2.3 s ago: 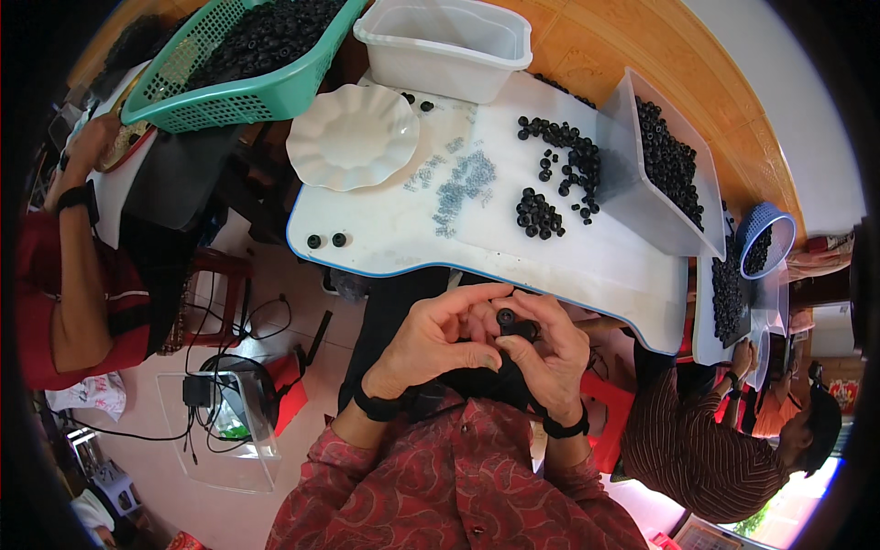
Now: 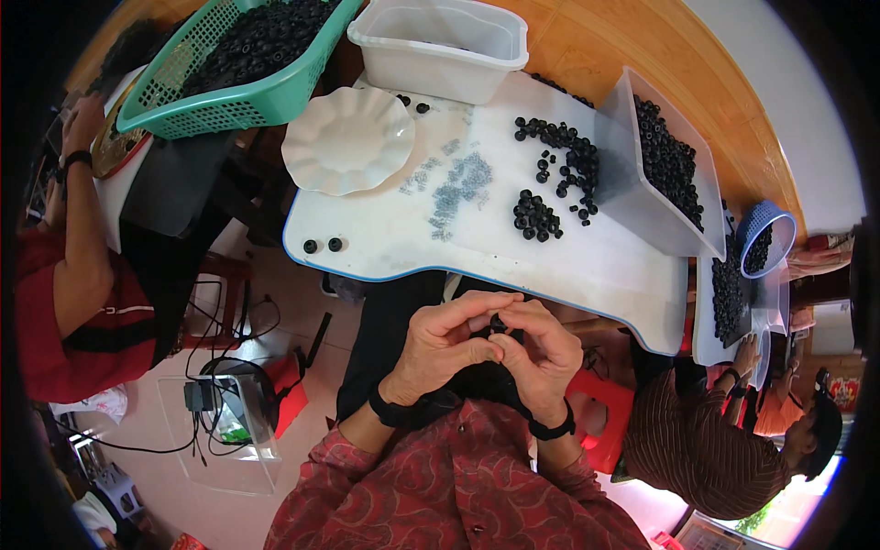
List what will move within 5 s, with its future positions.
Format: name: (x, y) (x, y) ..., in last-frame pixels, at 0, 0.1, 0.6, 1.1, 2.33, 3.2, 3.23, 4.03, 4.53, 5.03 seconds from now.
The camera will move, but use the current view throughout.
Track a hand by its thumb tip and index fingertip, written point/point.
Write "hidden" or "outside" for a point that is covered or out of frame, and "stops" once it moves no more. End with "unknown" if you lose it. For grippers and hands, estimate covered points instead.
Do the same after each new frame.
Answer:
left hand: (504, 356)/(509, 291) (504, 354)/(508, 291) (505, 359)/(509, 283) (489, 318)/(494, 297) (448, 31)/(452, 40) (468, 216)/(469, 204) (469, 217)/(469, 204) (476, 211)/(470, 207) (478, 218)/(474, 214) (516, 286)/(513, 283)
right hand: (494, 338)/(505, 314) (495, 337)/(506, 315) (502, 339)/(543, 279) (497, 320)/(521, 283) (544, 266)/(548, 255) (545, 269)/(550, 258) (545, 270)/(550, 258) (544, 270)/(549, 258) (543, 273)/(548, 261) (530, 296)/(531, 284)

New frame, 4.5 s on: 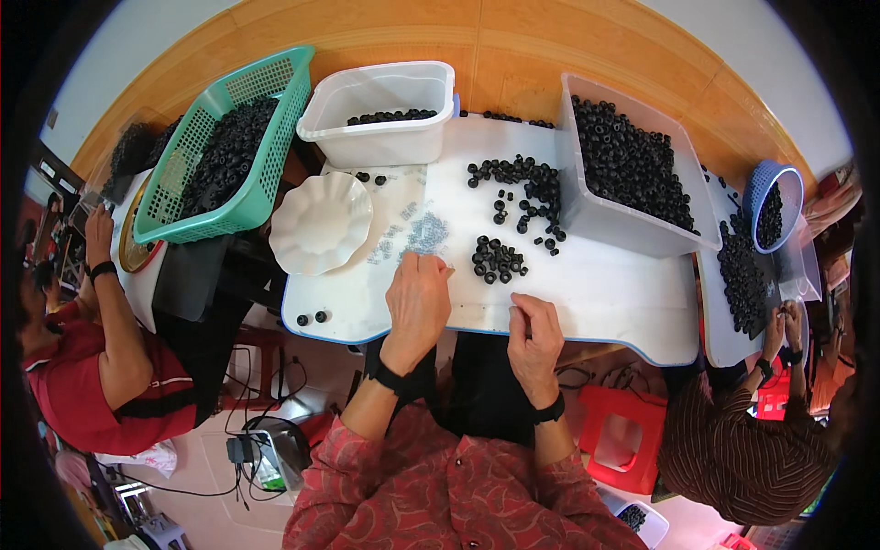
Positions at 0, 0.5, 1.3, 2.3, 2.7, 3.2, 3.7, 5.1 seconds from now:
black round plastic cap: (490, 278) (490, 278) (492, 277) (463, 323) (461, 331) (462, 334) (463, 343) (467, 342)
tiny metal spring: hidden (495, 329) hidden hidden (487, 333) (476, 333) hidden hidden
left hand: (444, 272)/(439, 269) (485, 330)/(485, 328) (494, 291)/(493, 275) (454, 328)/(463, 309) (446, 329)/(461, 313) (450, 336)/(459, 318) (459, 344)/(467, 330) (458, 341)/(470, 328)
right hand: (519, 311)/(519, 299) (501, 337)/(500, 325) (525, 305)/(529, 301) (524, 311)/(529, 306) (498, 336)/(503, 327) (480, 341)/(482, 331) (477, 347)/(479, 339) (523, 300)/(526, 297)

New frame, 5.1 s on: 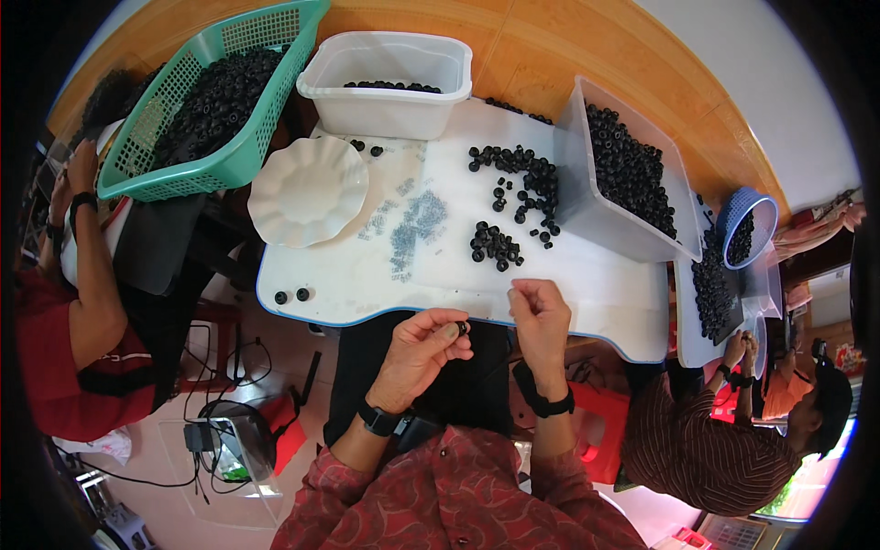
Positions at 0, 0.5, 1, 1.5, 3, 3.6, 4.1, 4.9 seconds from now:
small black plastic insert: (520, 261) (521, 262) (509, 294) (469, 320) (454, 328) stops
left hand: (451, 327)/(463, 315) (451, 331)/(464, 320) (449, 328)/(461, 317) (444, 327)/(461, 313) (426, 324)/(443, 311) (430, 322)/(446, 307) stops
right hand: (514, 290)/(516, 287) (525, 269)/(527, 257) (509, 298)/(516, 291) (476, 326)/(475, 308) (462, 334)/(461, 318) stops

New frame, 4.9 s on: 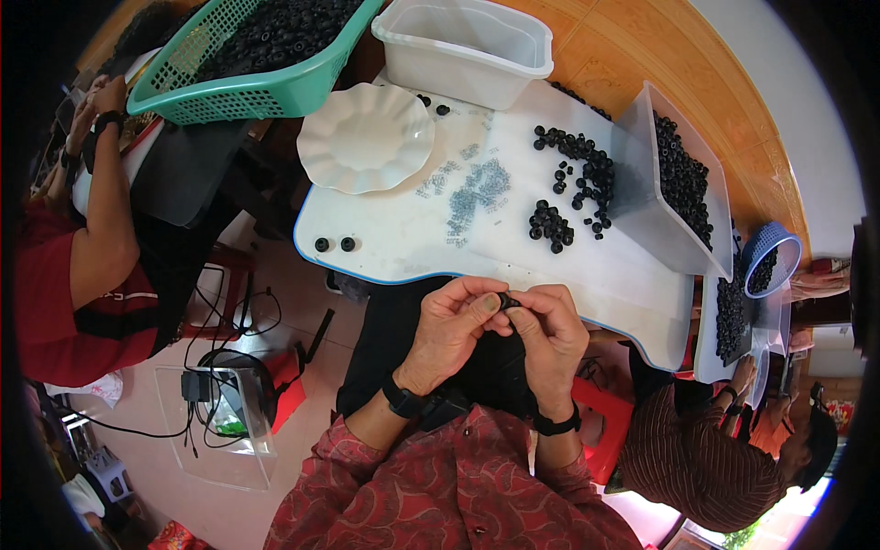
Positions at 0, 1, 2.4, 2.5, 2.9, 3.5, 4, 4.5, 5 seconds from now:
black round plastic cap: (503, 301) (502, 301) (500, 297) (500, 297) (500, 297) (499, 300) (495, 311) (495, 313) (493, 326)
left hand: (489, 297)/(502, 286) (491, 299)/(501, 287) (482, 288)/(503, 282) (482, 289)/(501, 281) (483, 290)/(501, 282) (483, 297)/(497, 284) (485, 302)/(492, 294) (485, 304)/(495, 296) (484, 315)/(487, 276)
right hand: (513, 311)/(518, 297) (511, 313)/(517, 297) (511, 308)/(515, 294) (511, 307)/(514, 293) (509, 306)/(515, 292) (507, 309)/(513, 295) (501, 325)/(507, 309) (500, 327)/(508, 317) (492, 343)/(500, 278)

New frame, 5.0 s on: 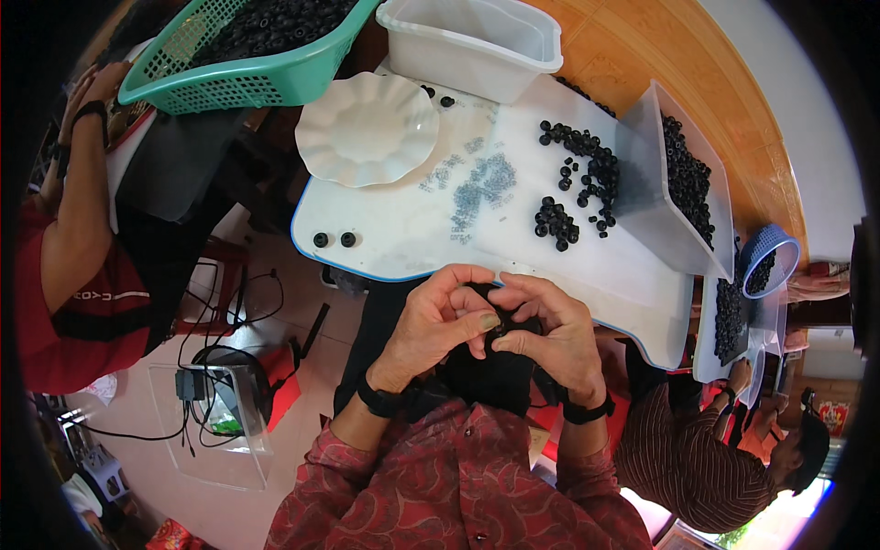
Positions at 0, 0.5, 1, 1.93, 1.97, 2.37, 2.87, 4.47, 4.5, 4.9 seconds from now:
black round plastic cap: (498, 326) (490, 320) (496, 324) (496, 320) (496, 320) (494, 315) (499, 321) (502, 314) (503, 314) (509, 308)
left hand: (489, 314)/(492, 274) (484, 309)/(487, 276) (488, 311)/(497, 298) (492, 320)/(503, 295) (492, 320)/(503, 294) (486, 314)/(500, 289) (496, 328)/(503, 292) (508, 348)/(512, 290) (508, 348)/(513, 289) (496, 319)/(501, 284)
right hand: (497, 343)/(506, 277) (492, 332)/(499, 277) (497, 336)/(500, 293) (494, 337)/(498, 286) (494, 336)/(498, 286) (491, 335)/(494, 285) (496, 339)/(502, 299) (499, 332)/(516, 300) (499, 333)/(516, 300) (500, 330)/(516, 292)

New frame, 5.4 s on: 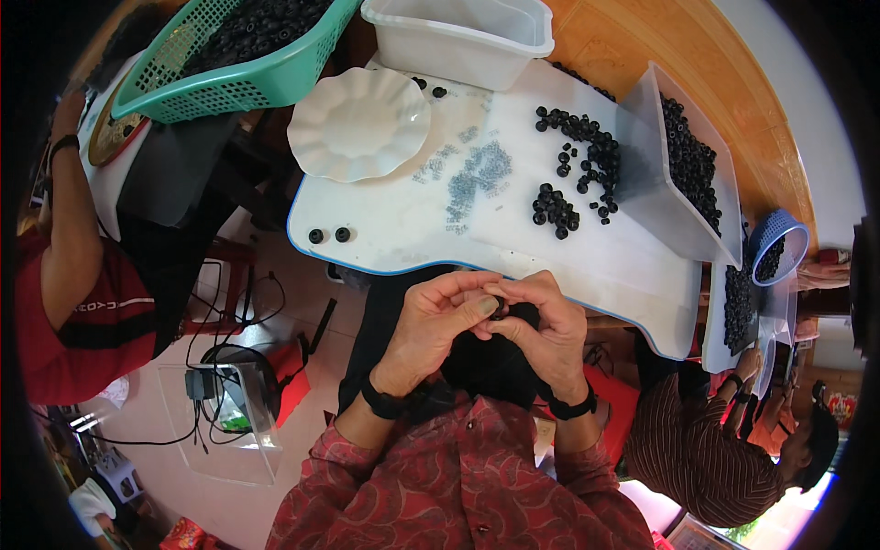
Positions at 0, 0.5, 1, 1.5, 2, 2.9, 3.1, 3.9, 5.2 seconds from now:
left hand: (488, 299)/(498, 274) (487, 296)/(498, 279) (483, 291)/(494, 276) (482, 291)/(493, 280) (485, 294)/(498, 288) (485, 304)/(489, 271) (492, 337)/(498, 271) (498, 344)/(507, 286) (495, 308)/(497, 272)
right hand: (493, 323)/(503, 283) (497, 318)/(511, 300) (504, 307)/(512, 293) (500, 311)/(507, 303) (502, 319)/(508, 300) (489, 321)/(500, 275) (489, 321)/(505, 279) (489, 325)/(509, 302) (504, 316)/(515, 288)

